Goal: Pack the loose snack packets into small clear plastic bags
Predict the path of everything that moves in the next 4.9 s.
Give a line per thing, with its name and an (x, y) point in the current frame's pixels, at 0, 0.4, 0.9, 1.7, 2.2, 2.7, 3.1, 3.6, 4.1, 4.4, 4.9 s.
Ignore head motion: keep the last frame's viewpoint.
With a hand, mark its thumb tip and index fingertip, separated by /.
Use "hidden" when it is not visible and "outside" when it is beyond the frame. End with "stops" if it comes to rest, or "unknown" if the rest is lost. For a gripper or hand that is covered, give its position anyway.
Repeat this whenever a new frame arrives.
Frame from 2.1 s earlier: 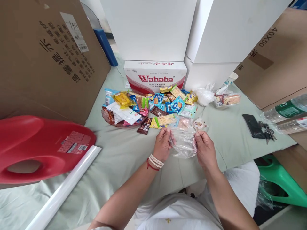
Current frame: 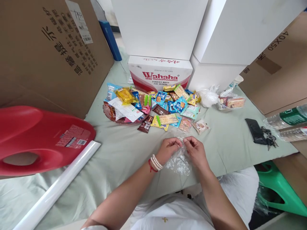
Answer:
clear plastic bag: (179, 158) (177, 157) (176, 158) (177, 150) (178, 154) (180, 153) (185, 156) (182, 161) (179, 166) (179, 156) (176, 157)
left hand: (182, 145)/(180, 147) (174, 132)/(172, 137) (176, 136)/(176, 135) (166, 143)/(170, 137) (168, 133)/(169, 135) (167, 131)/(169, 132) (176, 139)/(171, 140) (175, 142)/(174, 146) (175, 146)/(174, 148) (160, 147)/(157, 150) (147, 143)/(146, 147)
right hand: (183, 139)/(183, 144) (183, 145)/(182, 148) (179, 139)/(179, 141) (190, 137)/(188, 138) (193, 135)/(187, 139) (202, 141)/(192, 142) (196, 146)/(193, 146) (188, 149)/(187, 149) (182, 150)/(182, 150) (207, 141)/(206, 142) (194, 131)/(198, 132)

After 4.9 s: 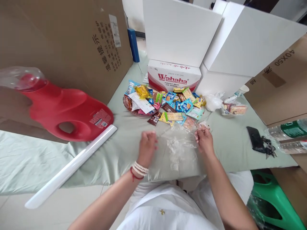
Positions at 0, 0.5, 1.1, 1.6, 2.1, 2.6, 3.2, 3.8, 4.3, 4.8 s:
clear plastic bag: (179, 147) (183, 148) (180, 152) (180, 152) (180, 152) (180, 152) (180, 152) (176, 150) (176, 140) (177, 140)
green-ended cracker packet: (189, 95) (189, 95) (189, 95) (189, 95) (190, 89) (183, 111) (174, 144) (179, 144) stops
green-ended cracker packet: (174, 117) (174, 117) (174, 117) (174, 117) (174, 117) (170, 117) (174, 145) (179, 146) hidden hidden
left hand: (157, 131)/(155, 135) (165, 144)/(159, 144) (170, 149)/(173, 139) (167, 150)/(168, 138) (167, 150)/(168, 139) (166, 151)/(168, 139) (165, 150)/(165, 135) (156, 170)/(159, 168) (164, 153)/(162, 143) (159, 138)/(159, 139)
right hand: (197, 128)/(200, 130) (206, 129)/(208, 131) (193, 152)/(189, 143) (192, 103)/(194, 103) (186, 97)/(191, 93) (174, 123)/(172, 114) (180, 149)/(175, 140) (199, 170)/(193, 170) (191, 137)/(191, 141) (191, 139)/(193, 142)

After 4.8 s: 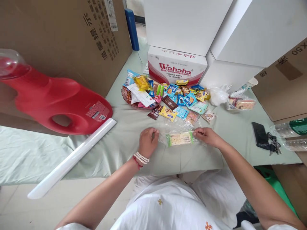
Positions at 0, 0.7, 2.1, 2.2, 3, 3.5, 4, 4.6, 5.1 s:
clear plastic bag: (177, 134) (178, 132) (176, 136) (178, 137) (188, 136) (185, 137) (183, 137) (183, 138) (185, 137)
green-ended cracker packet: (180, 139) (180, 139) (174, 139) (175, 140) (184, 136) (180, 137) (179, 137) (179, 138) (184, 136)
left hand: (159, 132)/(159, 133) (157, 131)/(157, 131) (164, 131)/(165, 124) (161, 133)/(163, 131) (175, 140)/(177, 142) (167, 135)/(161, 133) (163, 135)/(161, 138) (168, 139)/(169, 142) (176, 139)/(182, 134)
right hand: (192, 134)/(194, 137) (192, 124)/(191, 122) (177, 138)/(172, 140) (180, 142)/(173, 143) (178, 149)/(172, 146) (179, 147)/(172, 144) (180, 147)/(172, 144) (179, 147)/(171, 145) (192, 136)/(189, 132)

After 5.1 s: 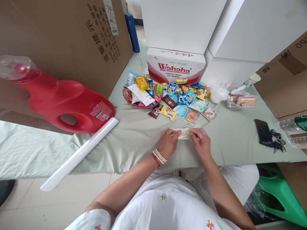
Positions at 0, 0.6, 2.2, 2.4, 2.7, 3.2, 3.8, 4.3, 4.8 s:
clear plastic bag: (184, 134) (177, 130) hidden hidden (239, 97) (245, 94) (253, 94) stops
green-ended cracker packet: (183, 134) hidden hidden hidden (239, 97) (245, 94) (253, 94) stops
clear plastic bag: hidden hidden hidden hidden hidden hidden hidden (205, 114) (184, 131)
left hand: (176, 137)/(182, 132) (177, 138)/(180, 140) (188, 134)/(190, 135) (188, 135)/(190, 136) (187, 136)/(191, 137) (187, 137)/(190, 137) (187, 137)/(190, 138) (186, 130)/(185, 128) (183, 127)/(183, 129)
right hand: (191, 133)/(189, 130) (180, 130)/(177, 132) unknown

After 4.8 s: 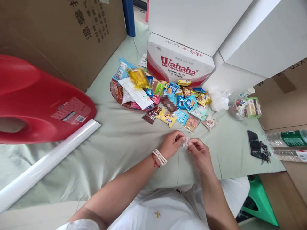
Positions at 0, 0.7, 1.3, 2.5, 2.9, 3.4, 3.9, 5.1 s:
clear plastic bag: (186, 143) (195, 142) (204, 146) (202, 151) (190, 145) (186, 150) (182, 147) (187, 158)
left hand: (184, 138)/(184, 140) (181, 130)/(176, 128) (195, 146)/(193, 147) (189, 141)/(179, 141) (191, 148)/(184, 150) (183, 144)/(176, 146) (175, 141)/(174, 142) (185, 145)/(183, 143)
right hand: (190, 141)/(190, 141) (209, 149)/(207, 146) (218, 149)/(216, 150) (217, 146)/(211, 149) (207, 146)/(203, 149) (195, 148)/(193, 138) (181, 159)/(181, 152) (186, 148)/(186, 147)

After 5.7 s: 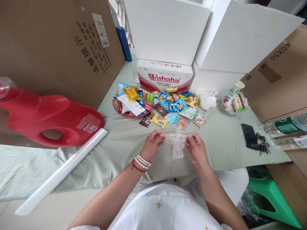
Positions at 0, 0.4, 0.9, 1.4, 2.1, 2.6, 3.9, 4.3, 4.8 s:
clear plastic bag: (239, 102) (239, 102) (239, 102) (239, 102) (239, 102) (239, 102) (244, 85) (238, 85) (238, 85)
green-ended cracker packet: (239, 102) (239, 102) (239, 102) (239, 102) (239, 102) (239, 102) (244, 85) (238, 85) (238, 85)
clear plastic bag: (177, 141) (179, 144) (175, 142) (174, 136) (167, 140) (172, 146) (180, 151) stops
plastic-wrapped bundle of pink and tan snacks: (231, 104) (231, 104) (231, 104) (231, 104) (231, 104) (231, 104) (237, 88) (232, 89) (232, 89)
left hand: (165, 134)/(162, 136) (160, 134)/(160, 140) (174, 139)/(172, 145) (158, 132)/(157, 139) (154, 133)/(152, 139) (151, 149)/(147, 151) (163, 150)/(167, 139) (166, 155)/(169, 143) (165, 159)/(168, 147)
right hand: (189, 134)/(190, 138) (190, 134)/(192, 137) (186, 136)/(187, 140) (202, 127)/(199, 133) (183, 137)/(181, 141) (197, 147)/(196, 149) (234, 92)/(235, 91) (167, 114)/(167, 114) (163, 117)/(167, 114)

